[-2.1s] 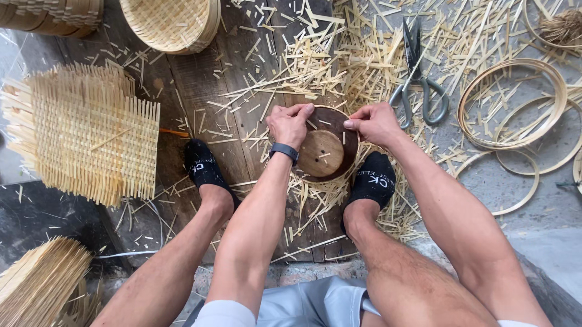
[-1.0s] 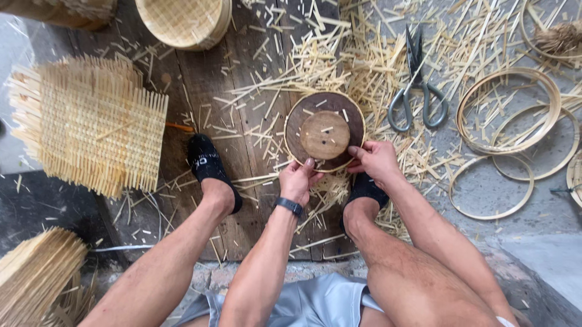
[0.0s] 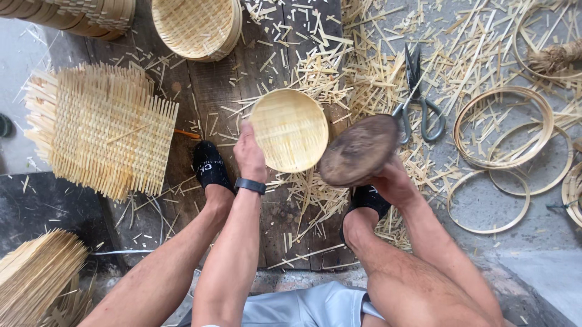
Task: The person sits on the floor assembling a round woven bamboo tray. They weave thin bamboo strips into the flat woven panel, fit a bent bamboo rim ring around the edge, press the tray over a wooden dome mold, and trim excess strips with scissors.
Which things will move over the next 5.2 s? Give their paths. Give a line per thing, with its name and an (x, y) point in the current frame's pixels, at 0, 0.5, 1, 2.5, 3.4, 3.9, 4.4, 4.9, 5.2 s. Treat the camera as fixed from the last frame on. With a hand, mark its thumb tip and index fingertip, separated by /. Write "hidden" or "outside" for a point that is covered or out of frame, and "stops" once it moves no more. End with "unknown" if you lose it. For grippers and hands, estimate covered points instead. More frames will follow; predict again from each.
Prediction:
round dark wooden mold: (360, 151) (384, 147) (402, 155) hidden hidden hidden hidden hidden hidden
round woven bamboo tray: (288, 131) (293, 129) outside (187, 13) stops
square woven bamboo panel: (115, 136) (115, 136) (115, 136) (289, 121) (301, 141) stops
thin bamboo rim ring: (504, 127) (504, 127) (504, 127) (504, 127) (504, 127) (534, 156) (372, 200) (330, 182) (323, 163)
left hand: (246, 124)/(259, 121) (274, 168)/(289, 146) (206, 44)/(214, 31) (291, 161)/(308, 144) (258, 145)/(234, 133) (224, 139)/(197, 127) (312, 101)/(331, 111) (263, 104)/(271, 126) (252, 106)/(260, 131)
right hand: (374, 164)/(360, 144) (398, 162)/(383, 151) (414, 168)/(405, 152) (363, 126)/(346, 126) (420, 135)/(438, 127) (489, 179)/(495, 174) (413, 245)/(410, 202) (392, 99)/(377, 135) (388, 104)/(363, 126)

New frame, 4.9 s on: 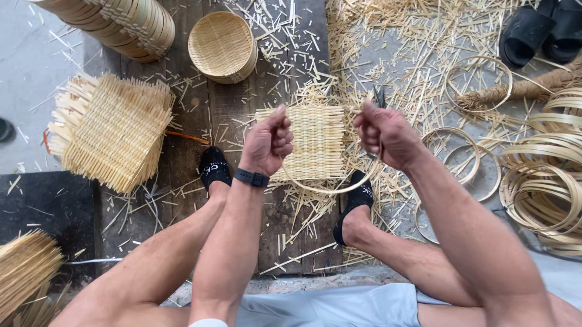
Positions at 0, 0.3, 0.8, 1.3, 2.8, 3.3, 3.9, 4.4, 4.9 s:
thin bamboo rim ring: (329, 156) (323, 145) (333, 154) (331, 187) (298, 140) (299, 146) (299, 146) (299, 147) (304, 141)
left hand: (278, 108)/(283, 124) (268, 111)/(272, 130) (292, 132)/(309, 127) (298, 115)/(301, 154) (258, 129)/(261, 136) (268, 143)/(266, 142) (270, 140)/(266, 141) (269, 143)/(266, 141) (303, 120)/(303, 113)
right hand: (368, 104)/(359, 130) (365, 110)/(349, 127) (372, 106)/(386, 93) (310, 153)/(311, 146) (329, 143)/(333, 138) (330, 144)/(332, 140) (327, 141)/(332, 137) (328, 142)/(333, 138) (283, 191)/(283, 152)

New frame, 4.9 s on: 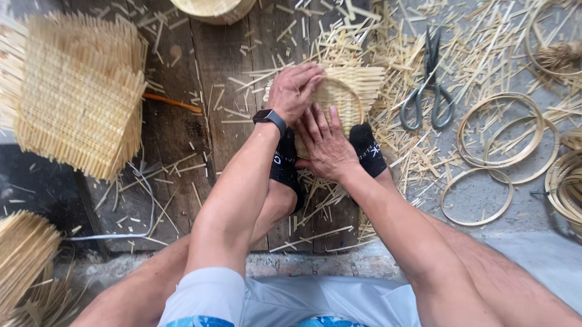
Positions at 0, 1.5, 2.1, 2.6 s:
round dark wooden mold: hidden hidden (316, 108) (326, 115)
square woven bamboo panel: (327, 107) (327, 120) (337, 112) (343, 108)
large gray-handled scissors: (429, 84) (429, 84) (422, 78) (425, 120)
left hand: (325, 76)/(325, 64) (331, 86)/(325, 72) (321, 155)/(312, 132) (338, 143)/(340, 101)
right hand: (294, 164)/(296, 117) (368, 53)/(360, 55) (408, 111)/(435, 94) (402, 139)/(409, 141)

